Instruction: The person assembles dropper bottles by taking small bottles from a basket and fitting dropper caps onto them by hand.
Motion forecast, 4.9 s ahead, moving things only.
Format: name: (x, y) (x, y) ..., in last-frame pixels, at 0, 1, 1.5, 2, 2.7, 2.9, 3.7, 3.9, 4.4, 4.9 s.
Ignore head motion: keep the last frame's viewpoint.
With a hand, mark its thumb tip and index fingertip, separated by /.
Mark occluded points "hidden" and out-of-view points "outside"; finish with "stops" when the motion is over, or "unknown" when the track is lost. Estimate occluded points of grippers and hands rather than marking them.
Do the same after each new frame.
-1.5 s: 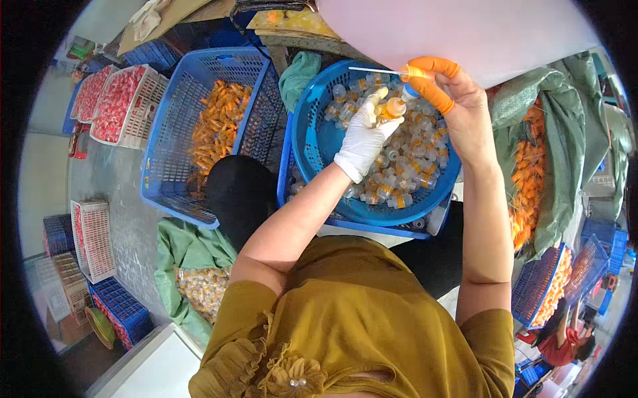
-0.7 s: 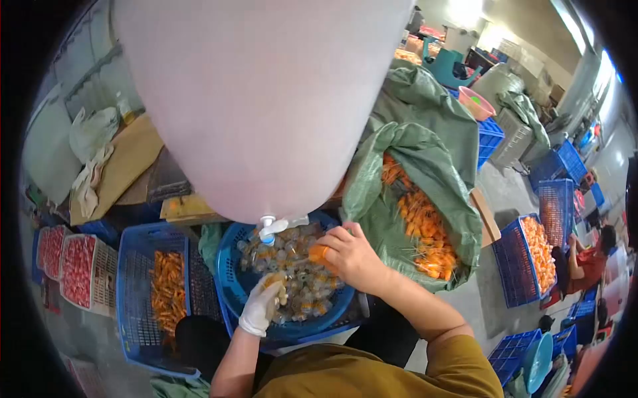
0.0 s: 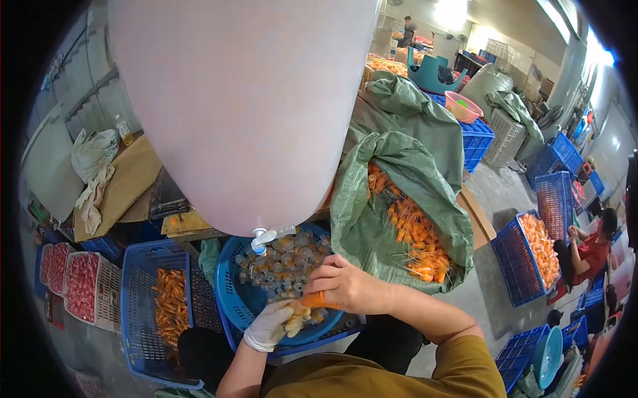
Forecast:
orange dropper cap with thin stem: (312, 300) (327, 308) hidden hidden hidden hidden hidden hidden hidden hidden
small clear bottle with orange label: hidden hidden hidden hidden (263, 297) (270, 299) (279, 301) (278, 302) (278, 301) (270, 305)
orange dropper cap with thin stem: hidden hidden hidden hidden (383, 243) (373, 241) (357, 257) (358, 257) (353, 260) (351, 265)
left hand: (289, 306)/(306, 309) (317, 320)/(313, 303) (216, 300)/(209, 290) (271, 319)/(275, 311) (277, 308)/(269, 294) (279, 307)/(272, 291) (284, 303)/(282, 291) (288, 305)/(285, 294) (284, 303)/(279, 290) (285, 306)/(272, 300)
right hand: (327, 308)/(314, 302) (329, 319)/(321, 310) (365, 238)/(363, 227) (393, 230)/(393, 221) (375, 247)/(377, 235) (365, 247)/(366, 235) (352, 263)/(352, 251) (352, 263)/(352, 250) (347, 266)/(347, 253) (344, 270)/(344, 258)

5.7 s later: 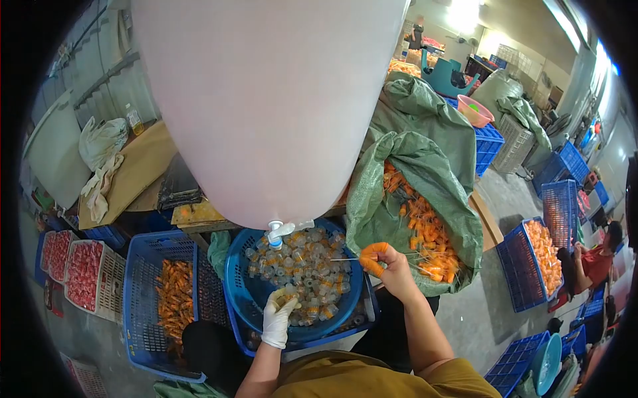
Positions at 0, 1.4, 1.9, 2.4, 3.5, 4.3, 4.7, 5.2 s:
small clear bottle with orange label: (286, 296) (279, 255) (280, 255) (293, 290) (326, 309) hidden hidden hidden
orange dropper cap with thin stem: (370, 258) (264, 233) (268, 233) (333, 258) (347, 302) hidden hidden hidden
orange dropper cap with thin stem: hidden hidden hidden hidden hidden hidden (411, 204) (299, 248)
left hand: (295, 298)/(289, 288) (287, 262)/(276, 246) (289, 260)/(277, 245) (292, 287)/(301, 282) (333, 317)/(330, 299) (198, 301)/(187, 293) (289, 269)/(279, 257) (281, 267)/(277, 256)
right hand: (362, 262)/(365, 251) (265, 238)/(259, 230) (271, 241)/(264, 227) (334, 266)/(331, 258) (346, 310)/(344, 301) (402, 203)/(407, 199) (405, 207)/(406, 202) (301, 255)/(294, 241)

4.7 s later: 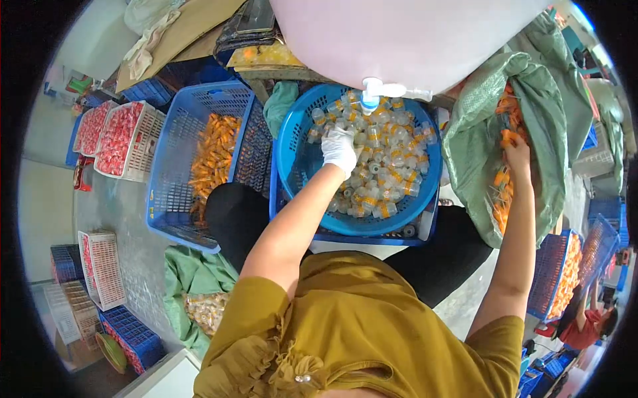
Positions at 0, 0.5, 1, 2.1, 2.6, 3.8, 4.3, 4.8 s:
small clear bottle with orange label: hidden (350, 129) (360, 125) (354, 161) (383, 193) hidden hidden hidden
orange dropper cap with thin stem: (509, 138) (413, 121) (362, 90) (419, 144) (412, 186) hidden hidden hidden
small clear bottle with orange label: hidden hidden hidden hidden hidden hidden (348, 140) (358, 125)
orange dropper cap with thin stem: hidden hidden hidden hidden hidden hidden (517, 165) (368, 76)
left hand: (358, 147)/(350, 129) (359, 140)/(356, 125) (370, 135)/(359, 112) (353, 166)/(360, 164) (397, 207)/(394, 191) (294, 151)/(291, 135) (360, 146)/(352, 134) (363, 136)/(355, 114)
right hand: (503, 138)/(505, 134) (413, 131)/(408, 108) (361, 97)/(359, 81) (421, 155)/(418, 141) (409, 192)/(406, 176) (507, 172)/(511, 166) (512, 170)/(516, 162) (368, 90)/(362, 65)

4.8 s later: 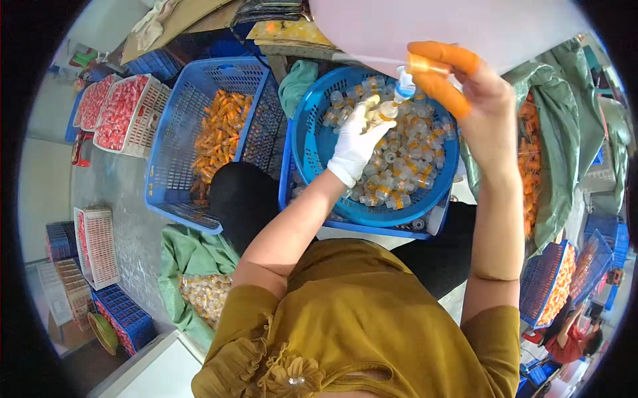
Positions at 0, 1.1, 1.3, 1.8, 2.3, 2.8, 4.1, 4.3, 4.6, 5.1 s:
small clear bottle with orange label: (384, 112) (370, 134) (380, 160) (408, 184) (268, 131) hidden hidden hidden hidden hidden
orange dropper cap with thin stem: (423, 65) (417, 127) (442, 140) (436, 182) (283, 110) hidden hidden hidden hidden hidden
small clear bottle with orange label: hidden hidden hidden hidden hidden hidden (387, 113) (388, 112) (380, 123) (403, 187)
orange dropper cap with thin stem: hidden hidden hidden hidden hidden hidden (406, 74) (404, 77) (411, 115) (429, 178)
white tap lever: (428, 82) (428, 82) (428, 82) (428, 82) (428, 82) (428, 82) (415, 77) (416, 81) (428, 82) (428, 82)
left hand: (388, 124)/(381, 101) (381, 137)/(379, 126) (379, 155)/(393, 160) (416, 193)/(415, 164) (291, 135)/(259, 114) (378, 138)/(383, 128) (399, 125)/(388, 100) (400, 126)/(389, 100) (396, 128)/(387, 112) (401, 170)/(416, 180)
right hand: (420, 79)/(419, 52) (419, 137)/(418, 122) (447, 146)/(447, 132) (432, 189)/(433, 177) (482, 166)/(484, 146) (522, 175)/(526, 168) (406, 83)/(403, 69) (406, 86)/(405, 69) (413, 137)/(408, 113) (440, 189)/(429, 174)

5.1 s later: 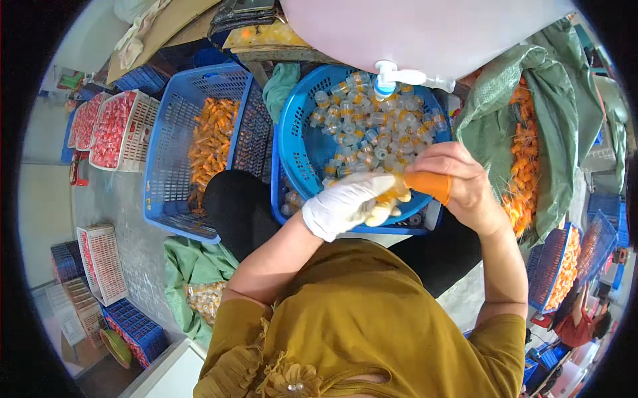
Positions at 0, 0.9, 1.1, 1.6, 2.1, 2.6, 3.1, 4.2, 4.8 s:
small clear bottle with orange label: (391, 189) (402, 197) (353, 165) hidden hidden hidden hidden hidden hidden
orange dropper cap with thin stem: (415, 180) (429, 196) (374, 154) hidden hidden hidden hidden hidden hidden
small clear bottle with orange label: hidden hidden hidden hidden (362, 121) (369, 109) (371, 109) (403, 183) (431, 204)
orange dropper cap with thin stem: hidden hidden hidden hidden (505, 125) (375, 79) (384, 74) (448, 178) (460, 201)
left hand: (387, 171)/(404, 181) (405, 211)/(408, 183) (364, 174)/(354, 154) (350, 157)/(334, 156) (370, 131)/(369, 116) (378, 120)/(367, 96) (383, 122)/(370, 95) (416, 201)/(407, 179) (433, 211)/(431, 216)
right hand: (428, 190)/(414, 176) (427, 208)/(426, 190) (446, 172)/(449, 148) (519, 148)/(520, 137) (504, 123)/(503, 109) (375, 87)/(375, 69) (384, 85)/(381, 66) (442, 195)/(446, 180) (461, 218)/(459, 200)

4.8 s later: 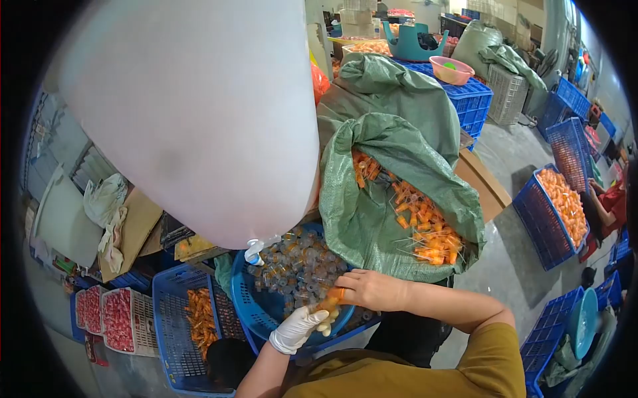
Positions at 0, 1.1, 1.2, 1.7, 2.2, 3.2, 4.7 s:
small clear bottle with orange label: (325, 306) (189, 317) hidden hidden hidden hidden hidden
orange dropper cap with thin stem: (338, 294) (195, 311) hidden hidden hidden hidden hidden
small clear bottle with orange label: hidden hidden hidden hidden (280, 299) (269, 267) (292, 307)
orange dropper cap with thin stem: hidden hidden hidden (407, 215) (293, 286) (240, 256) (297, 297)
left hand: (324, 311)/(337, 313) (197, 318)/(179, 314) (224, 314)/(216, 307) (280, 288)/(271, 284) (280, 299)/(278, 286) (277, 272)/(266, 259) (297, 315)/(305, 305)
right hand: (348, 303)/(338, 293) (390, 217)/(388, 208) (398, 215)/(398, 205) (402, 216)/(406, 208) (290, 289)/(290, 279) (241, 259)/(235, 250) (300, 300)/(293, 296)

